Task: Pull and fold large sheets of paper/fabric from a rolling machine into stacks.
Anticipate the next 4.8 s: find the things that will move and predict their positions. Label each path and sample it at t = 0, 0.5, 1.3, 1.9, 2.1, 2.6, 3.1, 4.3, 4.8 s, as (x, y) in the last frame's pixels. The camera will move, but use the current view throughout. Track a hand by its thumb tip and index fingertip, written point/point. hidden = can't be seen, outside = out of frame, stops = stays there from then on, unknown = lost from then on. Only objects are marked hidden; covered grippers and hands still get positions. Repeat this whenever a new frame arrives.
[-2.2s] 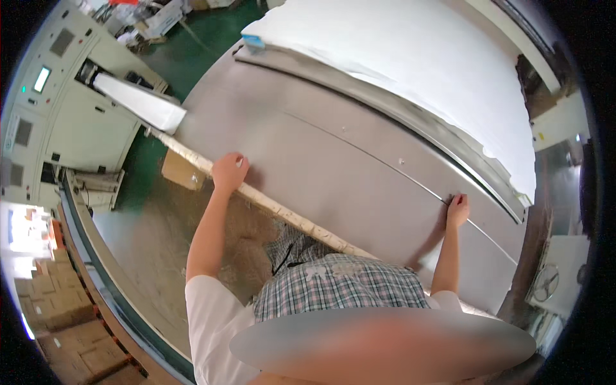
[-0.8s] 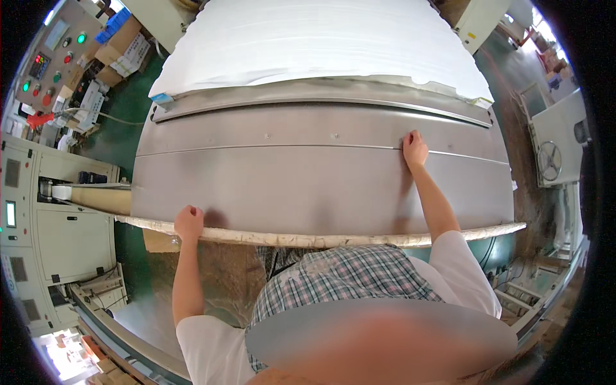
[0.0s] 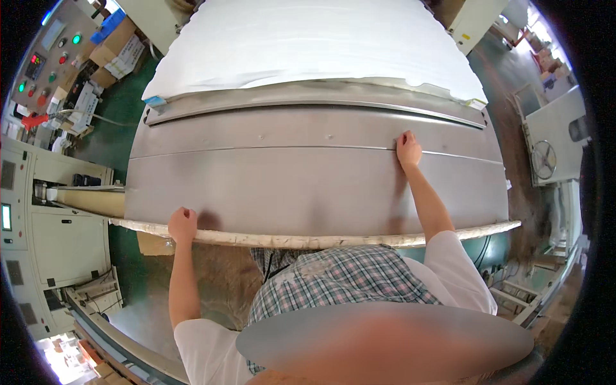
long white stack of folded paper: hidden hidden hidden hidden hidden hidden (250, 87) (250, 80) (236, 79)
left hand: (190, 211)/(188, 215) (189, 211)/(187, 215) (191, 212)/(189, 215) (203, 218)/(202, 216) (184, 189)/(184, 186) (146, 98)/(146, 97) (153, 84)/(158, 85) (153, 91)/(158, 90) (199, 85)/(198, 77)
right hand: (402, 135)/(404, 137) (402, 135)/(404, 138) (402, 135)/(404, 137) (403, 144)/(409, 143) (398, 151)/(404, 147) (380, 167)/(388, 161) (383, 168)/(391, 164) (385, 164)/(393, 160) (370, 153)/(374, 146)

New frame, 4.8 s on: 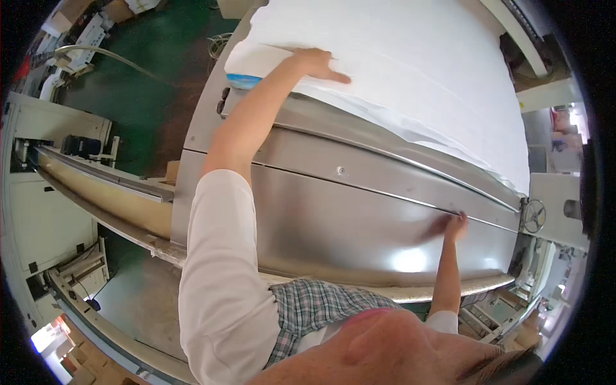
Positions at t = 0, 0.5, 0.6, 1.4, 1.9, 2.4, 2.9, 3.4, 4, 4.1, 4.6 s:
long white stack of folded paper: (395, 104) (396, 107) (393, 108) (438, 134) (450, 139) (448, 141) (453, 145) (452, 146) (473, 153) (483, 158) (457, 256)
left hand: (341, 82)/(326, 61) (328, 110)/(332, 73) (323, 111)/(326, 73) (274, 101)/(282, 65) (259, 98)/(273, 65) (248, 96)/(263, 65) (258, 95)/(272, 65) (250, 95)/(264, 64) (257, 71)/(260, 46) (252, 68)/(256, 40) (227, 203)/(227, 179)
right hand: (458, 215)/(461, 209) (344, 85)/(342, 75) (353, 84)/(355, 77) (487, 178)/(490, 149) (511, 193)/(512, 171) (505, 192)/(512, 173) (510, 200)/(519, 178) (509, 192)/(516, 176) (529, 195)/(535, 186) (532, 204)/(539, 196) (512, 258)/(520, 250)

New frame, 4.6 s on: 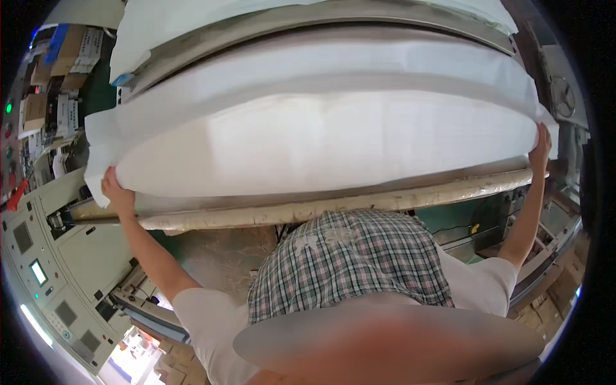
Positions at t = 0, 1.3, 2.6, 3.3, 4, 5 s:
long white stack of folded paper: (322, 140) (317, 120) (216, 140) (279, 146) (324, 122) (285, 125)
left hand: (126, 177)/(115, 165) (178, 147)/(181, 141) (111, 159)/(109, 158) (149, 173)/(150, 175) (170, 157)/(164, 155) (213, 142)/(197, 139)
right hand: (533, 137)/(539, 122) (484, 68)/(477, 62) (252, 150)/(240, 147) (329, 138)/(315, 118) (468, 102)/(468, 80) (486, 71)/(489, 67)

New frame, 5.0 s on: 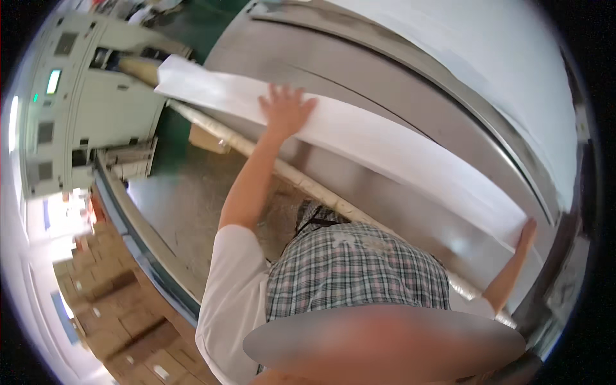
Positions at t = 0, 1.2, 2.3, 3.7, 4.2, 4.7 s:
long white stack of folded paper: (364, 138) (248, 121) (181, 100) (155, 100) (140, 97) (126, 81)
left hand: (312, 103)/(299, 89) (190, 85)/(181, 82) (191, 88)/(184, 83) (189, 85)/(182, 83) (192, 84)/(187, 81) (186, 88)/(182, 83)
right hand: (529, 220)/(533, 219) (401, 201)/(403, 176) (293, 140)/(293, 118) (293, 137)/(298, 127) (247, 111)/(249, 102) (381, 93)/(386, 96)

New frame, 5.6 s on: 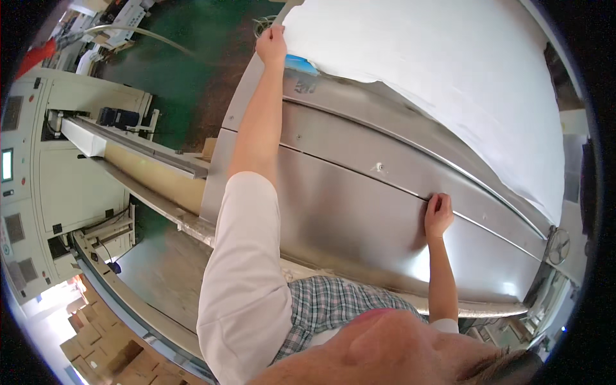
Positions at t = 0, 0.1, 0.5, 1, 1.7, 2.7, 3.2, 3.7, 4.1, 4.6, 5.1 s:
long white stack of folded paper: (433, 94) (433, 94) (430, 97) (442, 110) (458, 126) (477, 146) (482, 154) (511, 191) (447, 254) (434, 277) (434, 241)
left hand: (281, 27)/(281, 30) (285, 24)/(287, 27) (279, 31)/(284, 33) (394, 84)/(382, 55) (376, 108)/(384, 75) (306, 91)/(311, 60) (298, 82)/(307, 58) (269, 64)/(265, 34) (264, 200)/(266, 181) (247, 238)/(256, 210) (285, 168)/(293, 154)
right hand: (436, 194)/(438, 197) (438, 197)/(440, 200) (437, 194)/(438, 197) (436, 195)/(438, 197) (394, 83)/(399, 72) (533, 205)/(536, 178) (543, 216)/(547, 201) (554, 249)/(562, 241) (521, 290)/(528, 281) (519, 301)/(524, 290) (531, 272)/(528, 268)

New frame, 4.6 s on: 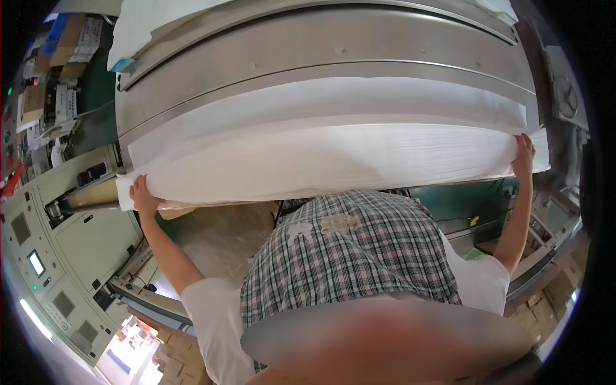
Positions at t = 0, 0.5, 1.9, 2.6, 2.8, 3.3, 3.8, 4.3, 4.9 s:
long white stack of folded paper: (337, 156) (337, 117) (232, 130) (208, 118) (191, 126) (192, 118) (178, 123) (167, 144) (275, 140)
left hand: (154, 196)/(145, 175) (152, 140)/(163, 126) (161, 142)/(175, 127) (151, 141)/(143, 132) (125, 153)/(123, 149) (150, 149)/(154, 153) (151, 149)/(154, 151) (117, 158)/(115, 158) (143, 161)/(143, 161)
right hand: (519, 154)/(517, 136) (523, 114)/(516, 110) (235, 99)/(231, 93) (198, 137)/(188, 134) (175, 145)/(167, 141) (139, 133)/(146, 113) (123, 143)/(135, 134) (143, 133)/(140, 125) (299, 140)/(296, 129)

